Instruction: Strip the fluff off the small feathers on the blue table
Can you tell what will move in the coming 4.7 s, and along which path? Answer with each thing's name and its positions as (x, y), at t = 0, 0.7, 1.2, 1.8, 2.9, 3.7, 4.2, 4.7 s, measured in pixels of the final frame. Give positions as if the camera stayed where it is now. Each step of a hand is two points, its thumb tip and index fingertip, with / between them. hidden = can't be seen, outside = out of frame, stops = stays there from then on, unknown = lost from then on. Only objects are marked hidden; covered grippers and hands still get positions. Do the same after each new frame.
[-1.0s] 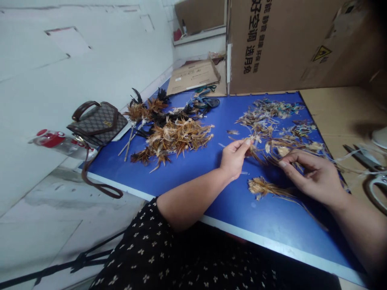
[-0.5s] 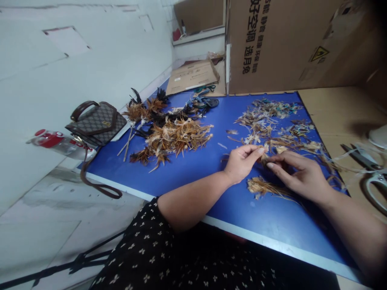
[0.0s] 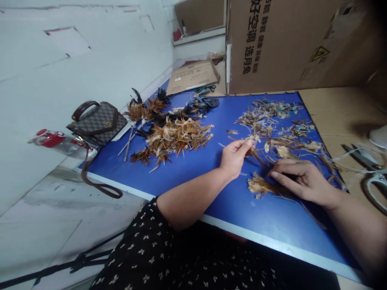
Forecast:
small bunch of brown feathers: (255, 151) (256, 151) (260, 154) (268, 161) (264, 158) (261, 155) (262, 152) (252, 145)
white string: (353, 171) (353, 171) (353, 171) (353, 171) (353, 171) (349, 151) (335, 154) (279, 139)
left hand: (255, 139)/(253, 143) (257, 142)/(256, 145) (262, 145)/(261, 147) (274, 157)/(268, 163) (271, 156)/(265, 158) (266, 149)/(262, 154) (266, 148)/(263, 152) (254, 141)/(256, 145)
right hand: (273, 174)/(274, 179) (279, 158)/(280, 160) (290, 149)/(285, 143) (276, 164)/(266, 153) (284, 156)/(279, 151) (353, 146)/(355, 146) (335, 150)/(340, 154) (279, 143)/(282, 143)

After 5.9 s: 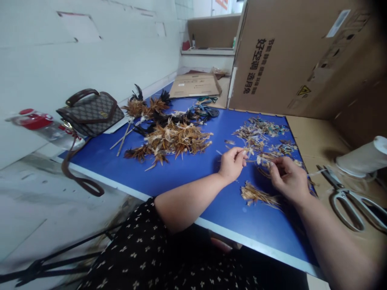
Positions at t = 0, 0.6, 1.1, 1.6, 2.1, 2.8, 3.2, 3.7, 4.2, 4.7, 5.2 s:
small bunch of brown feathers: (249, 154) (259, 163) (259, 168) (259, 166) (257, 169) (256, 170) (258, 168) (257, 166) (250, 169) stops
white string: (269, 163) (264, 167) (263, 170) (261, 167) (262, 170) (257, 171) (260, 170) (259, 168) (252, 167) stops
left hand: (246, 151)/(247, 154) (261, 163)/(258, 166) (267, 170)/(258, 174) (263, 165)/(258, 171) (255, 168)/(254, 171) (253, 170)/(256, 174) (260, 167)/(258, 170) (260, 164)/(257, 167) (254, 161)/(251, 163) (257, 159)/(254, 161) (257, 159)/(253, 161)
right hand: (270, 164)/(272, 166) (264, 169)/(263, 164) (265, 172)/(260, 170) (262, 169)/(258, 161) (265, 172)/(265, 174) (260, 176)/(257, 178) (261, 171)/(262, 176) (260, 172)/(258, 175) (253, 173)/(254, 177) (259, 168)/(259, 164) (253, 171)/(253, 172)

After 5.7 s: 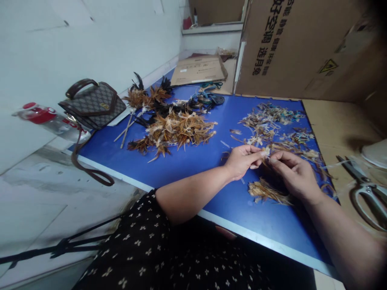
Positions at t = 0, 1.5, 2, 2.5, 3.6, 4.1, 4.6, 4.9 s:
small bunch of brown feathers: (265, 159) (264, 163) (271, 167) (269, 167) (262, 165) (265, 165) (264, 165) (267, 159)
left hand: (272, 153)/(261, 153) (271, 157)/(267, 158) (274, 158)/(269, 159) (275, 164)/(264, 159) (279, 168)/(267, 163) (274, 166)/(261, 161) (274, 164)/(260, 161) (271, 158)/(260, 159)
right hand: (269, 159)/(270, 163) (267, 158)/(268, 159) (269, 158)/(266, 163) (279, 159)/(280, 166) (273, 163)/(274, 167) (272, 165)/(271, 163) (270, 162)/(269, 161) (270, 162)/(270, 160)

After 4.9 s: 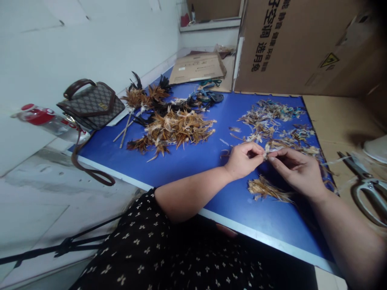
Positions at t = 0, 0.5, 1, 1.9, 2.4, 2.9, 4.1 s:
small bunch of brown feathers: (266, 156) (266, 154) (263, 158) (261, 157) (257, 155) (263, 163) (259, 158)
white string: (271, 152) (276, 152) (270, 151) (265, 153) (264, 156) (266, 153) (264, 152)
left hand: (270, 156)/(260, 157) (274, 154)/(262, 156) (270, 155)/(259, 155) (266, 153)/(257, 153) (258, 149)/(252, 149) (266, 152)/(262, 149) (266, 148)/(258, 151)
right hand: (270, 159)/(270, 157) (270, 156)/(270, 148) (270, 158)/(268, 155) (267, 159)/(276, 170) (263, 162)/(275, 176) (267, 159)/(270, 167) (265, 165)/(264, 154)

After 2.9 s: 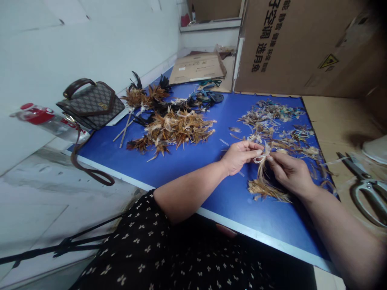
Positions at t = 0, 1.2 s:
right hand: (267, 159)/(270, 168) (264, 165)/(263, 154)

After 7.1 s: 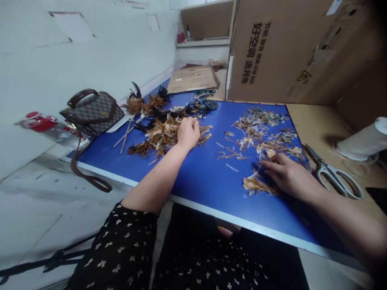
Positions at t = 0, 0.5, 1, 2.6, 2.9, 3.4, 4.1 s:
white string: (261, 160) (320, 149) hidden hidden hidden hidden hidden
long thin brown feather: hidden (296, 210) (296, 210) hidden (300, 191) (292, 178) (261, 155)
left hand: (197, 123)/(197, 127) (205, 138)/(199, 128) (210, 137)/(208, 126) (232, 121)/(230, 128) (239, 125)/(237, 131) (243, 138)/(240, 141) (257, 154)/(259, 156)
right hand: (268, 170)/(261, 164) (327, 153)/(322, 149) unknown

